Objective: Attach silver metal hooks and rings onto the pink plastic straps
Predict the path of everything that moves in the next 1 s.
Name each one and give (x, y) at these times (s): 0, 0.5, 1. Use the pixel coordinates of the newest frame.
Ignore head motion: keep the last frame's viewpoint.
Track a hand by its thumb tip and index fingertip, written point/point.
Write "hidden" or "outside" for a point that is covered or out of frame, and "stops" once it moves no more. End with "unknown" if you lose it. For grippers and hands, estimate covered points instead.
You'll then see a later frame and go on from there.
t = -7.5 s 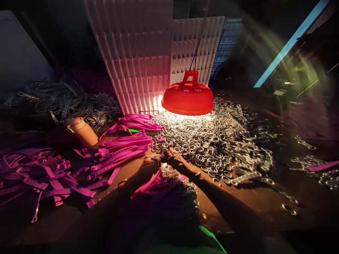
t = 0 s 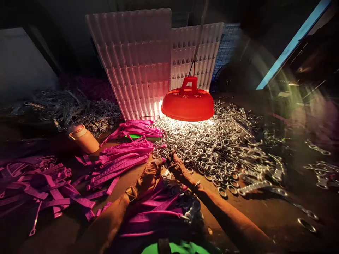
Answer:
silver ring with hook: (168, 159) (168, 159) (179, 187)
right hand: (167, 160)/(167, 160) (166, 156)/(167, 159) (175, 207)/(176, 199)

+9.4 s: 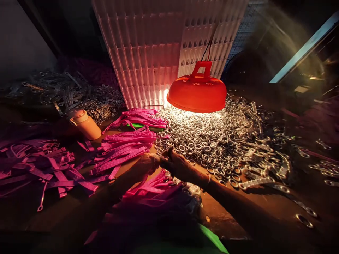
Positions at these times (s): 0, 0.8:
pink plastic strap: (144, 181) (171, 196)
silver ring with hook: (165, 154) (179, 197)
left hand: (163, 159)/(157, 167) (181, 211)/(177, 225)
right hand: (164, 161)/(164, 160) (170, 233)/(172, 210)

